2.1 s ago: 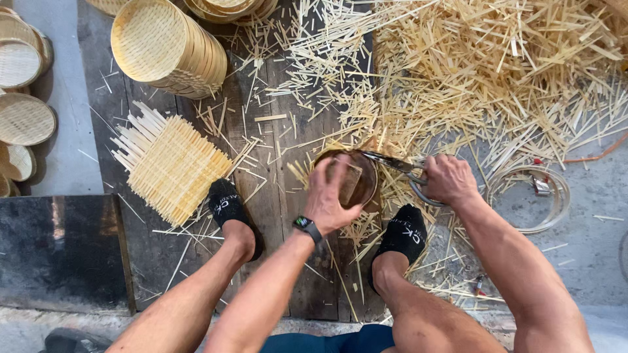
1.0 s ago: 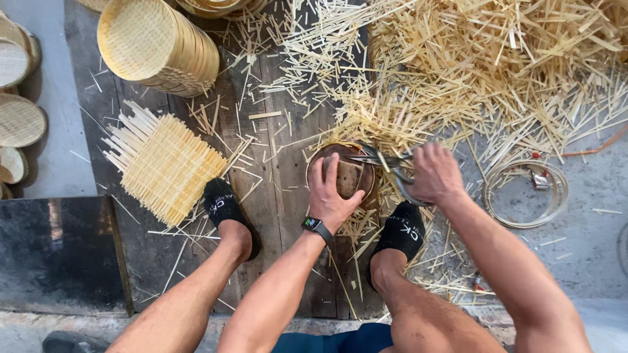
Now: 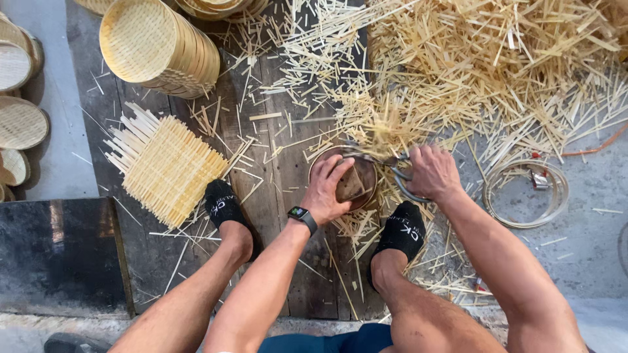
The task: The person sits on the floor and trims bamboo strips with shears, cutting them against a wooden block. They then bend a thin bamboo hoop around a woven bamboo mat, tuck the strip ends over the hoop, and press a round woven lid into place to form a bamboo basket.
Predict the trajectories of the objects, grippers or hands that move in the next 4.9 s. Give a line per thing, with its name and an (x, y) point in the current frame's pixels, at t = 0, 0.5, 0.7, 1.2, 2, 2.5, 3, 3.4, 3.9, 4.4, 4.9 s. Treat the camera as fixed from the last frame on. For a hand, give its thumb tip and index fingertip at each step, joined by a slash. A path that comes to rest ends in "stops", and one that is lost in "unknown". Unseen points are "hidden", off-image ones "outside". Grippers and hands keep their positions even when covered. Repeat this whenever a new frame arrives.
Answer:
large metal shears: (391, 163) (393, 163) (415, 151) (449, 149) stops
round wooden mold with block base: (347, 179) (350, 183) (348, 183) (352, 188) (349, 185) (345, 174) (374, 181) (404, 187) (389, 204) (391, 201) (376, 193)
round woven bamboo basket: (343, 178) (346, 182) (345, 181) (352, 184) (349, 187) (346, 177) (358, 164) (318, 164) (317, 130) (139, 31) (141, 35)
left hand: (347, 205)/(351, 159) (348, 209)/(366, 171) (345, 213)/(357, 169) (348, 156)/(343, 153) (323, 178)/(319, 176) (333, 193)/(336, 192) (356, 181)/(348, 160) (295, 149)/(291, 145) (315, 172)/(322, 159) (174, 70)/(180, 67) (332, 153)/(318, 157)
right hand: (402, 174)/(418, 155) (408, 171)/(421, 157) (418, 170)/(435, 165) (376, 182)/(380, 177) (376, 185)/(375, 188) (367, 190)/(363, 194) (371, 177)/(371, 167) (435, 189)/(404, 182) (420, 206)/(396, 204) (423, 200)/(399, 201) (411, 194)/(387, 184)

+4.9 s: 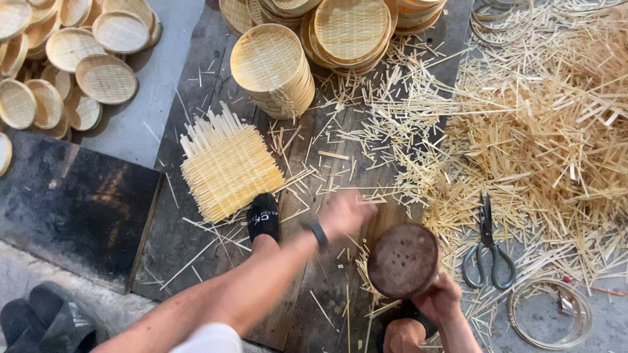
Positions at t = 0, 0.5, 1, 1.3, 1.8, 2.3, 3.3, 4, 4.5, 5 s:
round wooden mold with block base: (403, 261) (381, 226) (378, 224) (378, 224) (378, 224) hidden hidden hidden hidden hidden
woven bamboo mat: (230, 169) (230, 169) (228, 161) (230, 157) (247, 168) (386, 231) (380, 231) stops
thin bamboo hoop: hidden hidden hidden hidden hidden hidden (531, 312) (566, 332) outside (465, 337)
left hand: (370, 207)/(355, 206) (287, 180)/(297, 167) (242, 201)/(242, 192) (209, 155)/(210, 151) (228, 167)/(232, 162) (365, 275)/(378, 263) (312, 206)/(303, 189) (339, 200)/(331, 179) (442, 288)/(443, 276) (430, 250)/(449, 254)
right hand: (435, 273)/(412, 255) (411, 252)/(401, 254) (415, 262)/(406, 261) (414, 259)/(406, 258) (419, 263)/(410, 260) (412, 239)/(409, 232) (485, 298)/(502, 297) (509, 319)/(520, 325) (557, 328)/(571, 340) (468, 304)/(484, 283)

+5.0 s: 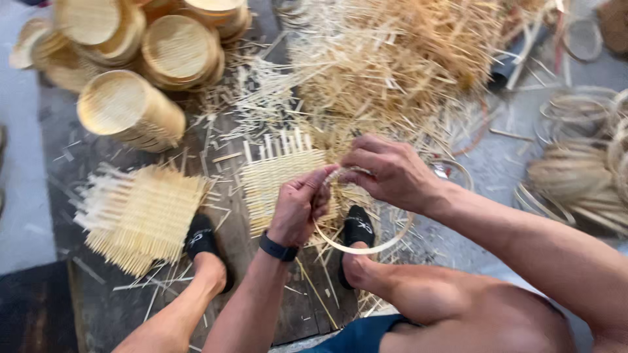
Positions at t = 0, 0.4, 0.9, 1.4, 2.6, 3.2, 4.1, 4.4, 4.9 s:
thin bamboo hoop: (363, 210) (342, 232) (297, 175) (303, 211) (297, 193) (296, 193) (297, 196) (302, 191) (299, 198)
left hand: (318, 171)/(335, 168) (280, 158)/(299, 196) (235, 161)/(251, 162) (266, 166)/(266, 186) (269, 197)/(265, 195) (269, 196)/(263, 195) (272, 201)/(265, 198) (287, 167)/(284, 165) (286, 166)/(289, 169)
right hand: (342, 180)/(341, 160) (308, 193)/(305, 191) (343, 131)/(324, 148) (325, 154)/(335, 177) (323, 182)/(324, 173) (322, 181)/(323, 175) (321, 179)/(323, 175) (287, 234)/(281, 192) (294, 186)/(285, 172)

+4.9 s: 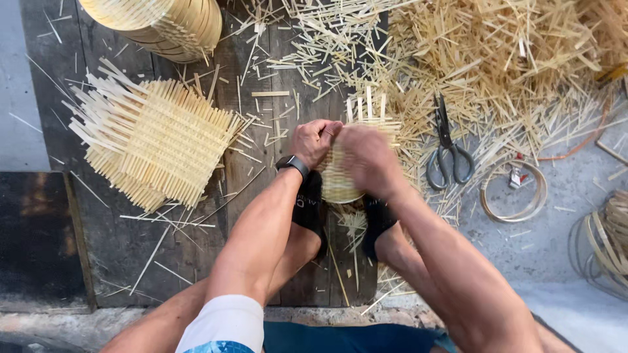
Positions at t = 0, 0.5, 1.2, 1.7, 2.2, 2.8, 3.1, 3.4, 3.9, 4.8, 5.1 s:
large metal shears: (446, 144) (446, 144) (436, 139) (443, 214) (497, 76) (432, 185) (434, 169) (396, 174) (391, 180) (395, 176) (405, 167)
round wooden mold with block base: hidden hidden (333, 155) (335, 157) (335, 162) (348, 155) (343, 160) (343, 158) (348, 165) (353, 167) (353, 168)
woven bamboo mat: (343, 165) (343, 164) (344, 138) (344, 139) (346, 140) (361, 136) (359, 146) (355, 148) (354, 156) (361, 161) (361, 161)
left hand: (337, 123)/(337, 125) (337, 131)/(330, 130) (320, 181)/(323, 171) (351, 175)/(327, 139) (346, 181)/(318, 140) (350, 178)/(351, 135) (347, 183)/(338, 138) (356, 177)/(339, 139) (342, 192)/(356, 155) (365, 187)/(345, 147) (361, 191)/(348, 146)
right hand: (345, 157)/(339, 138) (364, 116)/(356, 118) (421, 167)/(447, 148) (447, 223)/(438, 209) (499, 77)/(506, 87) (418, 198)/(426, 207) (403, 187)/(402, 194) (383, 190)/(391, 198) (381, 193)/(389, 205) (400, 192)/(421, 185) (406, 178)/(425, 169)

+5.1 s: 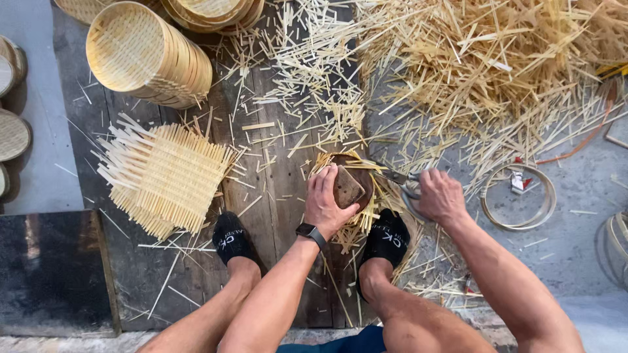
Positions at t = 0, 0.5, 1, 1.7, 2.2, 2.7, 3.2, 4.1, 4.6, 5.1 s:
large metal shears: (402, 180) (389, 175) (382, 169) (398, 170) (390, 167) (387, 165) (390, 171) (389, 171) (402, 166) (434, 156)
round wooden mold with block base: (345, 185) (345, 192) (339, 183) (333, 180) (337, 182) (335, 185) (338, 189) (335, 186) (334, 191) (342, 197)
woven bamboo mat: (343, 178) (342, 181) (336, 174) (330, 173) (334, 179) (333, 182) (336, 186) (333, 186) (331, 189) (342, 192)
left hand: (356, 208)/(337, 165) (337, 214)/(350, 170) (345, 201)/(331, 169) (355, 197)/(314, 164) (345, 200)/(323, 160) (336, 207)/(330, 164) (335, 214)/(336, 169) (340, 208)/(339, 167) (333, 212)/(345, 177) (337, 164)/(332, 158)
right hand: (405, 191)/(425, 180) (396, 188)/(415, 169) (391, 183)/(413, 168) (402, 176)/(421, 166) (415, 165)/(417, 161) (409, 175)/(414, 169) (406, 177)/(416, 167) (404, 177)/(415, 167) (414, 177)/(426, 178) (371, 188)/(374, 181)

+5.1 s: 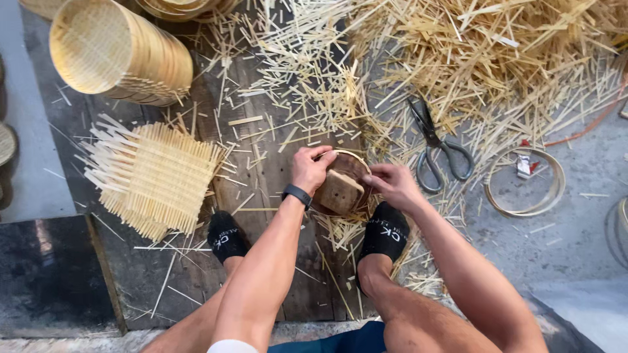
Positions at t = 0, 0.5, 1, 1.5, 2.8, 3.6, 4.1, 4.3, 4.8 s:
round wooden mold with block base: (339, 188) (336, 182) (337, 180) (337, 171) (373, 205) (385, 196) (367, 186) (341, 167) (335, 160)
woven bamboo mat: (339, 183) (337, 182) (338, 182) (337, 173) (296, 167) (112, 37) (118, 37) stops
left hand: (333, 155)/(327, 148) (305, 161)/(301, 157) (309, 175)/(307, 169) (318, 188)/(318, 182) (331, 190)/(324, 171) (147, 72)/(150, 67) (234, 110)/(218, 89) (308, 155)/(316, 152) (208, 184)/(204, 176)
right hand: (369, 178)/(373, 170) (364, 186)/(365, 181) (366, 184)/(365, 182) (361, 187)/(360, 192) (392, 204)/(376, 199) (401, 190)/(389, 191) (388, 182)/(371, 175) (369, 160)/(348, 163) (375, 178)/(367, 183)

